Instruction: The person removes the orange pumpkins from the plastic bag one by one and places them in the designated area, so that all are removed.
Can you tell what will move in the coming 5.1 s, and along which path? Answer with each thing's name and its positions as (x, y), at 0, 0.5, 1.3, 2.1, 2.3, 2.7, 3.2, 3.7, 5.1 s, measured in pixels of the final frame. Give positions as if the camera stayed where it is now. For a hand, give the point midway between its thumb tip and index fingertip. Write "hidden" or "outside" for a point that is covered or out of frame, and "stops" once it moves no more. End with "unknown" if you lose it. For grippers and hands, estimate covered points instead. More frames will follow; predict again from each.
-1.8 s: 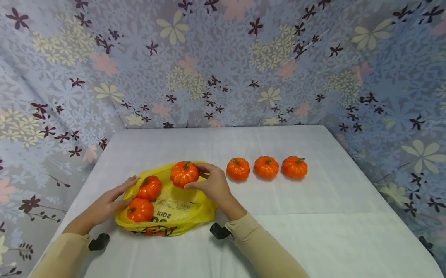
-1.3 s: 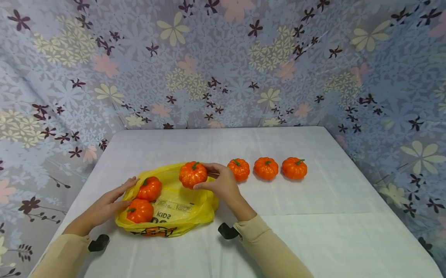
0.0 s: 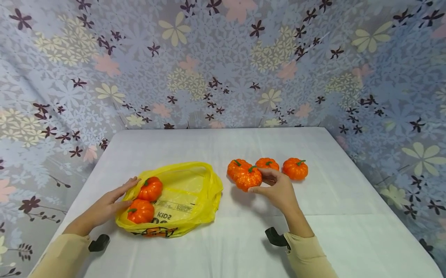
orange toy pumpkin: (248, 178) (267, 182) (300, 196) (302, 200) stops
right hand: (259, 179) (278, 183) (309, 198) (312, 201) (313, 200) (320, 185) (302, 167) (267, 165) (201, 187)

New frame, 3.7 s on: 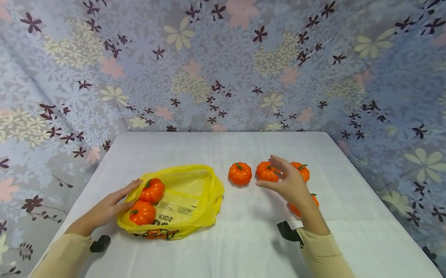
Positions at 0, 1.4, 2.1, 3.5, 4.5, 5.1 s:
orange toy pumpkin: (142, 213) (142, 213) (142, 213) (144, 214) (149, 212) (157, 199)
right hand: (269, 168) (203, 189) (183, 194) (147, 215) (155, 210) (165, 197)

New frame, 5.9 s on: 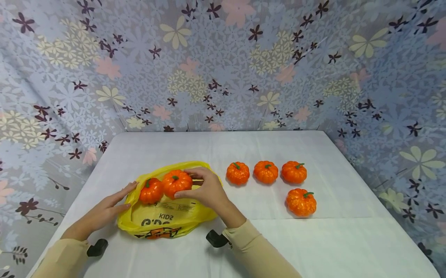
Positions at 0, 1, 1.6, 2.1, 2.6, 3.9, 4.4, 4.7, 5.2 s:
orange toy pumpkin: (177, 184) (213, 179) (237, 184) (256, 191) (266, 197) stops
right hand: (185, 181) (222, 177) (246, 183) (265, 188) (273, 193) (227, 179) (193, 184) (178, 188) (164, 193)

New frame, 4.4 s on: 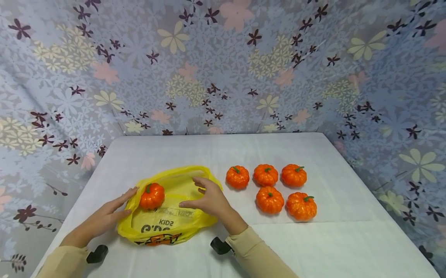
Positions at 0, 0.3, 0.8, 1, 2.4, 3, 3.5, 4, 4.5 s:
orange toy pumpkin: (152, 196) (152, 196) (153, 196) (154, 196) (165, 196) (192, 186) (221, 186) (235, 190) (237, 198)
right hand: (192, 189) (177, 193) (163, 198) (161, 199) (174, 196) (201, 186) (230, 187) (244, 192) (246, 199)

